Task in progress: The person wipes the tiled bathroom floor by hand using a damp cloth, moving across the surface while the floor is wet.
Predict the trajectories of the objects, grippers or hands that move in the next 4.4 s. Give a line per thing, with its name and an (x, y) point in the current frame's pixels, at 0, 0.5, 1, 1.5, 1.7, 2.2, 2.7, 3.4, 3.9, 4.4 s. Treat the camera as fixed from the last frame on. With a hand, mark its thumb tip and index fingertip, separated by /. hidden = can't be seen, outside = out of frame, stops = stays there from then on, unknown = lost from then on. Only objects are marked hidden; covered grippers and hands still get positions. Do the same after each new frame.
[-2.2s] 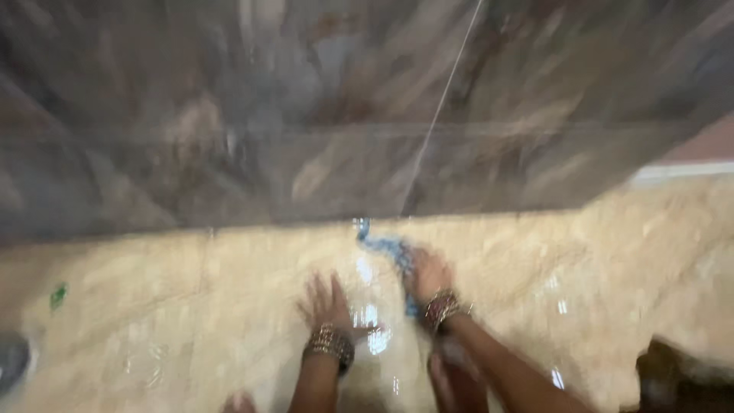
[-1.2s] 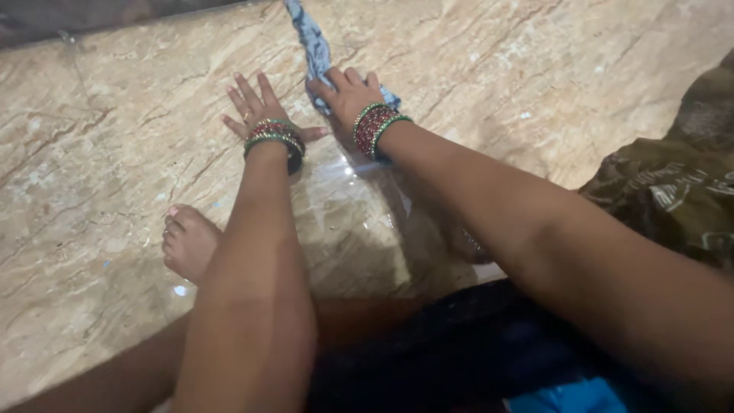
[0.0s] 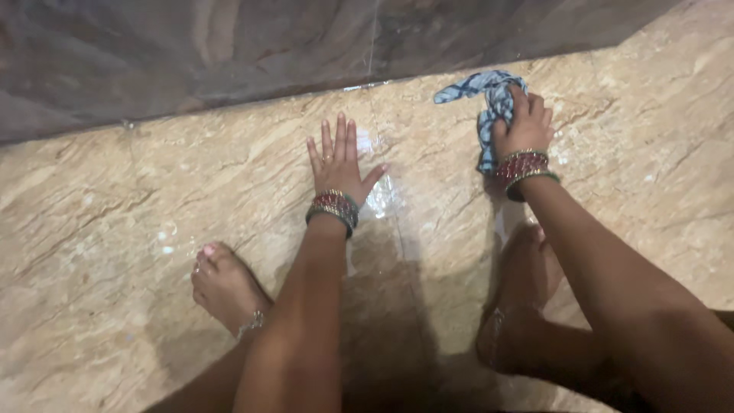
blue patterned cloth: (495, 101) (385, 118) (489, 110) (391, 124) (407, 121) (461, 102) (433, 122) (398, 117) (476, 110) (423, 148)
left hand: (389, 166)/(347, 117) (374, 171)/(338, 127) (387, 172)/(335, 115) (388, 181)/(334, 122) (394, 180)/(334, 121) (391, 176)/(333, 116) (385, 172)/(346, 125) (389, 176)/(363, 136) (387, 179)/(361, 142) (389, 180)/(366, 139)
right hand: (495, 126)/(503, 89) (389, 157)/(380, 117) (484, 137)/(500, 100) (391, 168)/(378, 124) (417, 146)/(406, 106) (464, 123)/(472, 86) (451, 139)/(445, 103) (396, 156)/(386, 119) (474, 131)/(486, 96) (442, 165)/(428, 130)

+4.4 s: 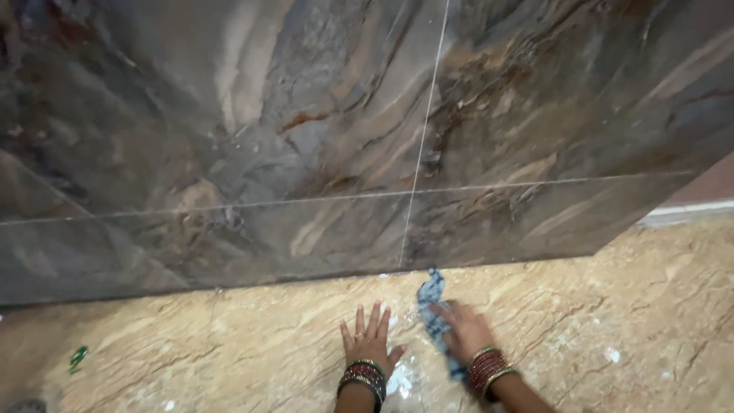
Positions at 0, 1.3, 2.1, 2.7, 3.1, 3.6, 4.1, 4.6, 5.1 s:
blue patterned cloth: (434, 315) (471, 197) (512, 278) (513, 295) (631, 341) (530, 299) (541, 288) (641, 354) (569, 361)
left hand: (404, 346)/(385, 306) (422, 146)/(446, 101) (472, 299)/(468, 265) (484, 306)/(480, 271) (489, 318)/(485, 281) (499, 329)/(500, 296) (503, 334)/(507, 299) (509, 350)/(499, 302) (513, 368)/(502, 315)
right hand: (450, 332)/(437, 300) (471, 185)/(495, 158) (532, 294)/(532, 265) (505, 314)/(514, 288) (629, 356)/(647, 336) (501, 330)/(523, 298) (528, 308)/(543, 280) (614, 360)/(644, 346) (581, 387)/(596, 360)

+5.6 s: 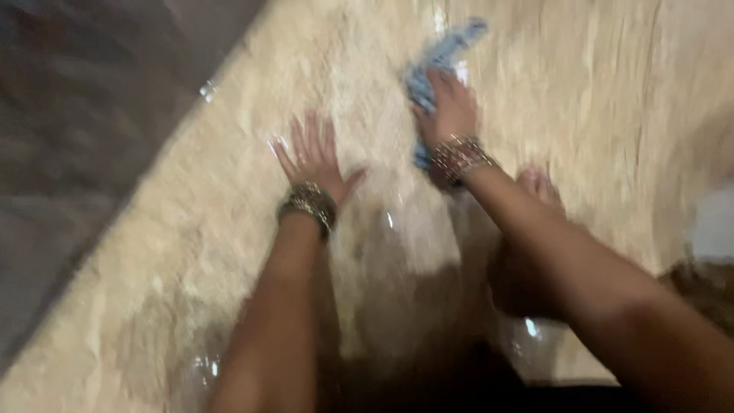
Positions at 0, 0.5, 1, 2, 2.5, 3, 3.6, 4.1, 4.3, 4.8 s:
blue patterned cloth: (424, 80) (402, 88) (411, 86) (377, 60) (495, 8) (334, 84) (435, 11) (375, 57) (476, 5) (338, 87)
left hand: (368, 171)/(325, 117) (367, 173)/(321, 119) (363, 171)/(314, 119) (361, 153)/(323, 105) (352, 147)/(318, 103) (352, 146)/(320, 102) (352, 141)/(320, 96) (342, 143)/(324, 98) stops
right hand: (417, 108)/(430, 69) (405, 102)/(412, 84) (415, 90)/(421, 69) (378, 95)/(379, 54) (486, 33)/outside (350, 116)/(343, 79) (429, 47)/(443, 12) (399, 86)/(391, 47) (470, 31)/outside (358, 127)/(350, 86)

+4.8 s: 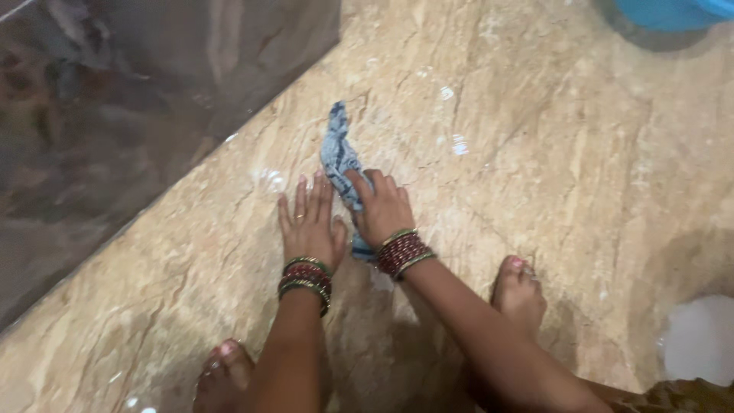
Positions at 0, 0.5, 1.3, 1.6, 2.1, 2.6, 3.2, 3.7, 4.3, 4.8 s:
blue patterned cloth: (342, 170) (511, 149) (563, 172) (429, 187) (541, 191) (510, 181) (590, 182) (462, 186) (462, 143) (442, 211)
left hand: (336, 221)/(326, 179) (340, 218)/(331, 176) (333, 215)/(328, 185) (361, 212)/(352, 181) (403, 202)/(391, 166) (417, 179)/(402, 136) (416, 177)/(403, 135) (415, 175)/(401, 136) (419, 177)/(403, 138) (430, 193)/(420, 152)
right hand: (356, 209)/(354, 171) (495, 156)/(521, 137) (539, 185)/(566, 173) (440, 220)/(449, 189) (545, 208)/(578, 193) (499, 193)/(519, 170) (580, 192)/(602, 176) (452, 211)/(465, 181) (455, 162)/(466, 136) (495, 215)/(524, 191)

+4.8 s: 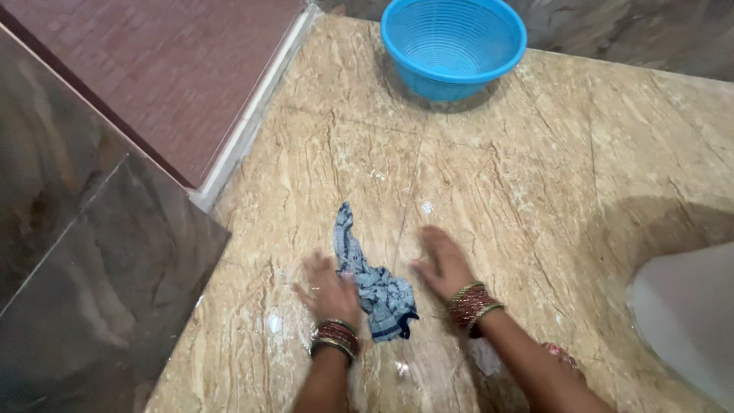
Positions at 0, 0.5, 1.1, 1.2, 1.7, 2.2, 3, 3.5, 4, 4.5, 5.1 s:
blue patterned cloth: (372, 285) (376, 233) (303, 242) (290, 242) (429, 227) (283, 246) (290, 225) (433, 223) (276, 213) (425, 213) (300, 211)
left hand: (353, 275)/(325, 250) (426, 260)/(406, 231) (338, 263)/(317, 252) (327, 262)/(305, 254) (450, 274)/(446, 254) (329, 268)/(289, 256) (312, 249)/(285, 232) (441, 272)/(435, 241) (311, 236)/(286, 223) (448, 268)/(447, 241) (340, 236)/(311, 220)
right hand: (408, 266)/(421, 231) (448, 276)/(464, 243) (452, 275)/(468, 243) (451, 275)/(468, 242) (454, 276)/(465, 242) (450, 272)/(463, 241) (450, 269)/(458, 241) (451, 274)/(458, 248) (443, 258)/(451, 237) (442, 260)/(450, 240) (445, 268)/(454, 246)

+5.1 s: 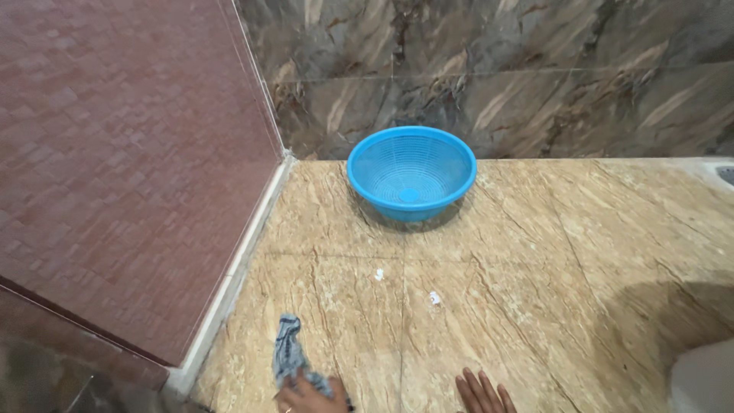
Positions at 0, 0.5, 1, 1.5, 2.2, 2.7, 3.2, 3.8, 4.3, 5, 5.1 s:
blue patterned cloth: (290, 358) (421, 334) (335, 338) (379, 341) (390, 350) (307, 338) (413, 338) (317, 324) (374, 328) (402, 356) (392, 353)
left hand: (335, 380)/(302, 368) (422, 374)/(404, 348) (373, 366)/(346, 349) (390, 375)/(369, 353) (428, 390)/(409, 363) (324, 359)/(296, 350) (443, 386)/(432, 356) (349, 352)/(321, 336) (385, 359)/(366, 340) (436, 403)/(418, 372) (412, 395)/(393, 368)

